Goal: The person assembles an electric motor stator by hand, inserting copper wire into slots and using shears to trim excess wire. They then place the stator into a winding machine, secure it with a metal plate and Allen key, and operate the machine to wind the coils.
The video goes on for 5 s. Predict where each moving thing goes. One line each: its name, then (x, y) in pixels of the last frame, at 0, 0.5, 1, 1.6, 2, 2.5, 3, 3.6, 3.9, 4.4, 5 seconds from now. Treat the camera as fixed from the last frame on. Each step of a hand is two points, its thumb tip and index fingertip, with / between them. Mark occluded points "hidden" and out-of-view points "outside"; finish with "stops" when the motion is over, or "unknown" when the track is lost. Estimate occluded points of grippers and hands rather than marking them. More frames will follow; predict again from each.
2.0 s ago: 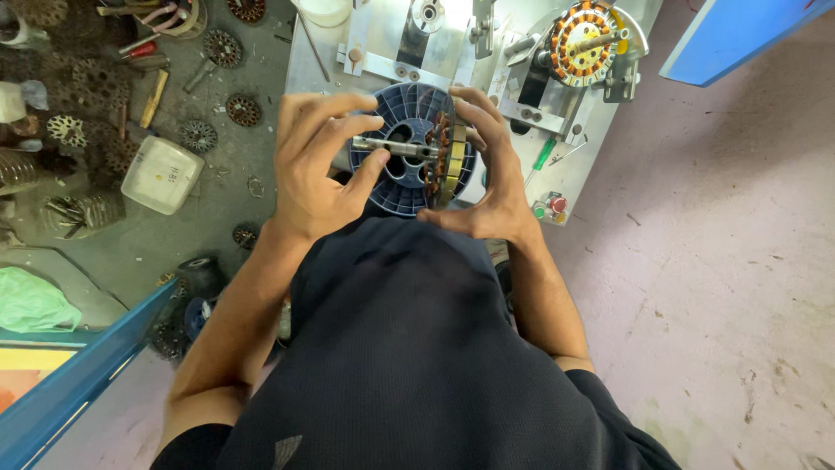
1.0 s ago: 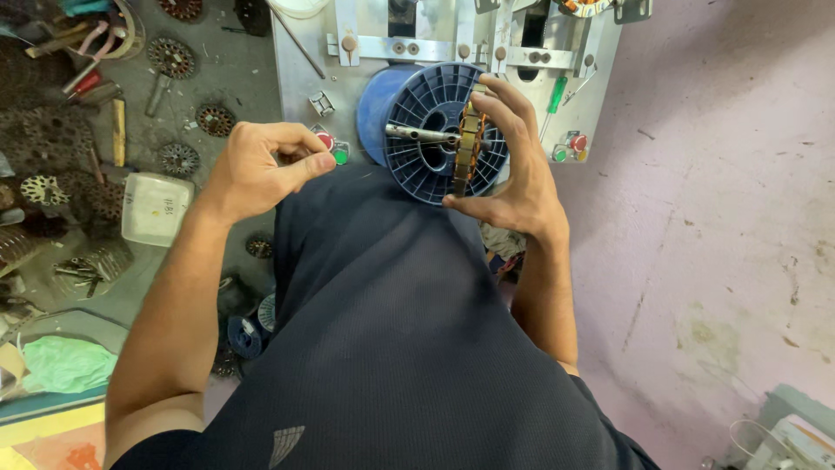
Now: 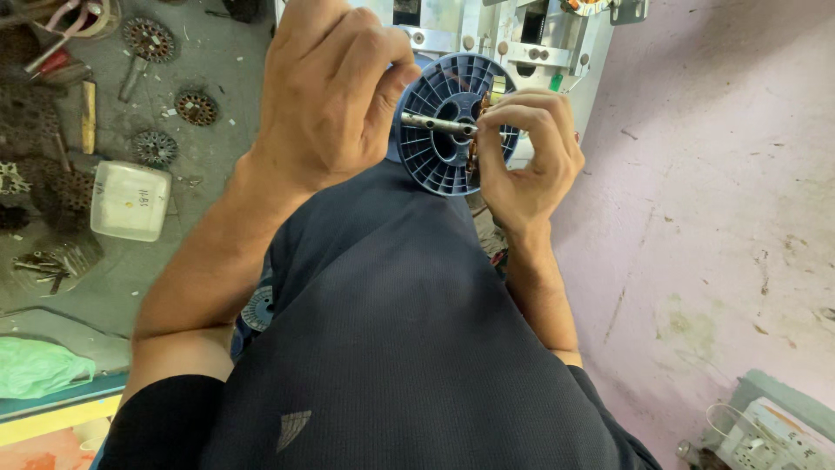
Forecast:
copper-wound stator with steel shaft: (480, 133) (484, 133) (481, 134) (487, 127) (494, 122) (497, 112) (500, 110) (526, 122) (549, 108) (519, 87) (510, 73)
thin copper wire: (446, 97) (461, 117) (432, 116) (380, 115) (372, 143) (437, 127) (510, 132) (494, 112) (543, 135) (543, 108) (602, 102)
left hand: (407, 63)/(395, 66) (445, 107)/(430, 104) (403, 95)/(390, 98) (340, 107)/(315, 128) (331, 154)/(318, 144) (404, 113)/(417, 116) (480, 131)/(473, 129) (462, 95)/(467, 114) (534, 141)/(523, 147) (517, 135)/(534, 96) (591, 97)/(603, 79)
right hand: (484, 115)/(489, 116) (509, 127)/(507, 124) (504, 137)/(507, 131) (503, 140)/(503, 133) (511, 143)/(533, 126) (424, 188)/(428, 189) (558, 138)/(570, 138) (556, 122)/(571, 119) (541, 147)/(554, 143) (556, 107)/(569, 95) (588, 111)/(607, 103)

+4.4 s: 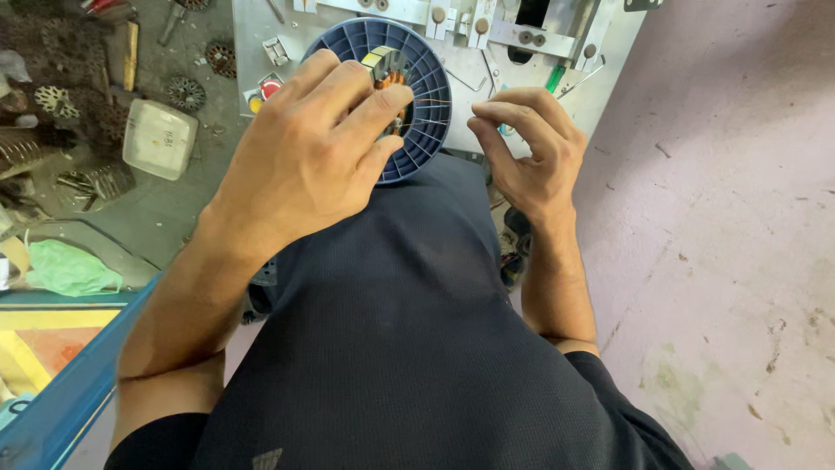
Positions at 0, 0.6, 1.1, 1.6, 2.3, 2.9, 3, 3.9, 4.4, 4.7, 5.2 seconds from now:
copper-wound stator with steel shaft: (389, 89) (400, 70) (418, 95) (411, 90) (411, 84) (405, 81) stops
thin copper wire: (437, 115) (514, 117) (471, 117) (468, 100) (424, 100) (418, 99) (413, 126) (405, 131) (414, 105) (418, 103) (409, 115)
left hand: (393, 143)/(395, 103) (497, 110)/(512, 91) (420, 105)/(420, 105) (407, 120)/(397, 121) (400, 118)/(401, 113) (398, 117)/(394, 116) (399, 113)/(397, 112) (393, 118)/(395, 110) stops
right hand: (473, 114)/(482, 104) (507, 124)/(521, 119) (510, 122)/(525, 114) (521, 86)/(537, 81) (438, 100)/(441, 95) (437, 124)/(439, 123) (423, 135)/(422, 125) (421, 134)/(423, 128) (429, 107)/(430, 111) (434, 104)/(435, 108) (424, 124)/(427, 123)

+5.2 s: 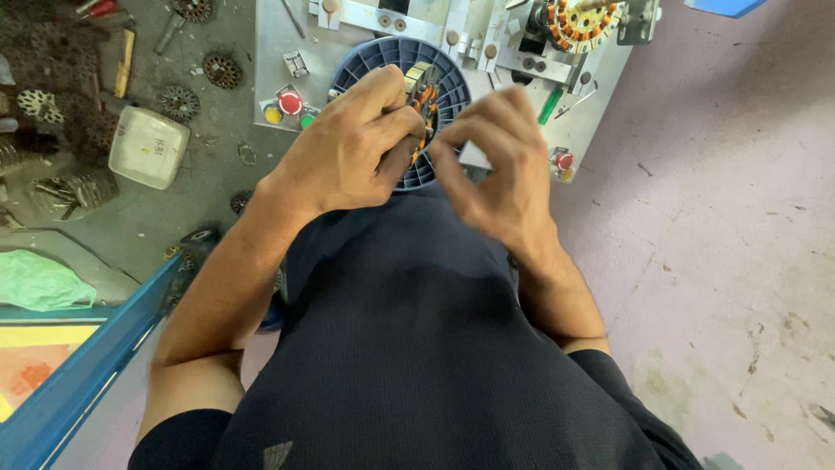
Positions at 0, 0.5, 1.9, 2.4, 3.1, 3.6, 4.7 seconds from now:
copper-wound stator with steel shaft: (421, 110) (429, 119) (438, 130) (434, 122) (433, 129) (431, 130) (429, 117)
thin copper wire: (427, 141) (439, 161) (436, 147) (433, 152) (435, 156) (434, 142) (436, 161)
left hand: (414, 144)/(410, 140) (418, 145)/(421, 139) (426, 148)/(429, 137) (422, 144)/(426, 133) (417, 157)/(421, 143) (417, 159)/(417, 147) (436, 165)/(433, 157)
right hand: (440, 149)/(443, 148) (455, 175)/(463, 169) outside (491, 193)/(517, 176) (443, 175)/(448, 157) (450, 158)/(459, 146) (418, 174)/(416, 138)

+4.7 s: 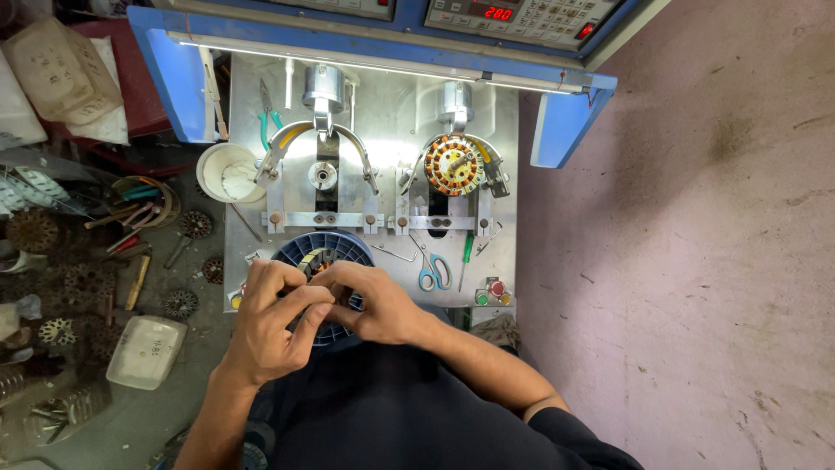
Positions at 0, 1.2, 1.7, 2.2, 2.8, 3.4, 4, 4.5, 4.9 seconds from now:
thin copper wire: (331, 300) (320, 289) (308, 280) (294, 271) (287, 282) (289, 276) (247, 253) (299, 285) (213, 303)
left hand: (328, 303)/(325, 298) (303, 283)/(300, 280) (287, 276)/(281, 272) (271, 259)/(267, 260) (257, 275)/(254, 274) (263, 272)/(262, 270) (225, 236)/(222, 242) (294, 289)/(291, 271) (146, 315)/(148, 308)
right hand: (324, 313)/(315, 287) (333, 302)/(334, 289) (336, 298)/(336, 288) (328, 284)/(330, 281) (330, 288)/(326, 284) (331, 284)/(333, 278) (300, 324)/(330, 263) (301, 301)/(349, 276) (296, 302)/(268, 288)

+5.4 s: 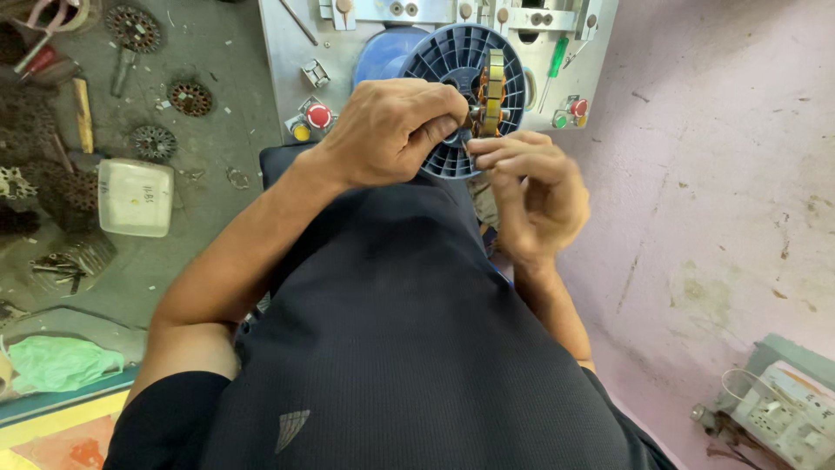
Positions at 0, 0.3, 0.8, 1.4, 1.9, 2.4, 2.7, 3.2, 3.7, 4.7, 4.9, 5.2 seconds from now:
copper-wound stator with steel shaft: (491, 99) (483, 109) (477, 109) (519, 76) (549, 79) (580, 82) (533, 89) (517, 90) (507, 81) (485, 85) stops
thin copper wire: (470, 133) (498, 118) (503, 106) (562, 96) (571, 86) (581, 75) (558, 103) (548, 101) (520, 108) (495, 99) (491, 128) (487, 130)
left hand: (457, 121)/(458, 116) (452, 108)/(447, 107) (434, 99)/(429, 103) (543, 124)/(550, 108) (632, 55)/(618, 50) (581, 56)/(589, 30) (522, 116)/(522, 100) (505, 119)/(499, 114) (497, 114)/(491, 116) (482, 121)/(482, 115) stops
right hand: (496, 163)/(505, 166) (537, 120)/(549, 118) (526, 93)/(538, 90) (569, 93)/(572, 85) (686, 176)/(679, 186) (580, 88)/(602, 76) (583, 97)/(601, 87) (581, 87)/(597, 81) (550, 123)/(570, 125) (504, 115)/(514, 108) (497, 120)/(506, 111) (498, 127)/(505, 115)

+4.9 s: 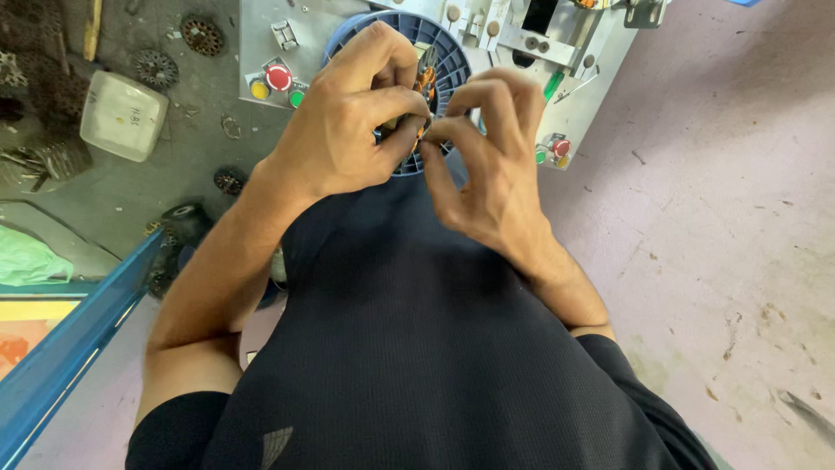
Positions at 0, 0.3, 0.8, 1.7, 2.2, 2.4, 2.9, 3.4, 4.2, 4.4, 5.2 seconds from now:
copper-wound stator with steel shaft: (423, 89) (417, 90) (413, 92) (417, 91) (413, 94) (412, 116) (402, 129) (416, 114) (395, 128) (406, 127) (376, 118)
thin copper wire: (424, 133) (418, 134) (422, 123) (422, 133) (429, 115) (437, 109) (427, 104) (429, 105) hidden hidden hidden
left hand: (418, 120)/(413, 114) (413, 122)/(413, 113) (410, 125)/(407, 117) (413, 123)/(413, 114) (417, 126)/(408, 118) (399, 114)/(403, 104) (437, 87)/(439, 64) (424, 91)/(415, 82) (360, 111)/(376, 84) (373, 122)/(373, 114) (325, 43)/(328, 55)
right hand: (436, 127)/(442, 120) (432, 134)/(438, 123) (432, 122)/(437, 119) (431, 134)/(436, 130) (437, 132)/(440, 125) (440, 129)/(447, 122) (426, 134)/(433, 124) (432, 119)/(457, 99) (502, 121)/(515, 122) (495, 120)/(511, 116) (538, 78)/(563, 60)

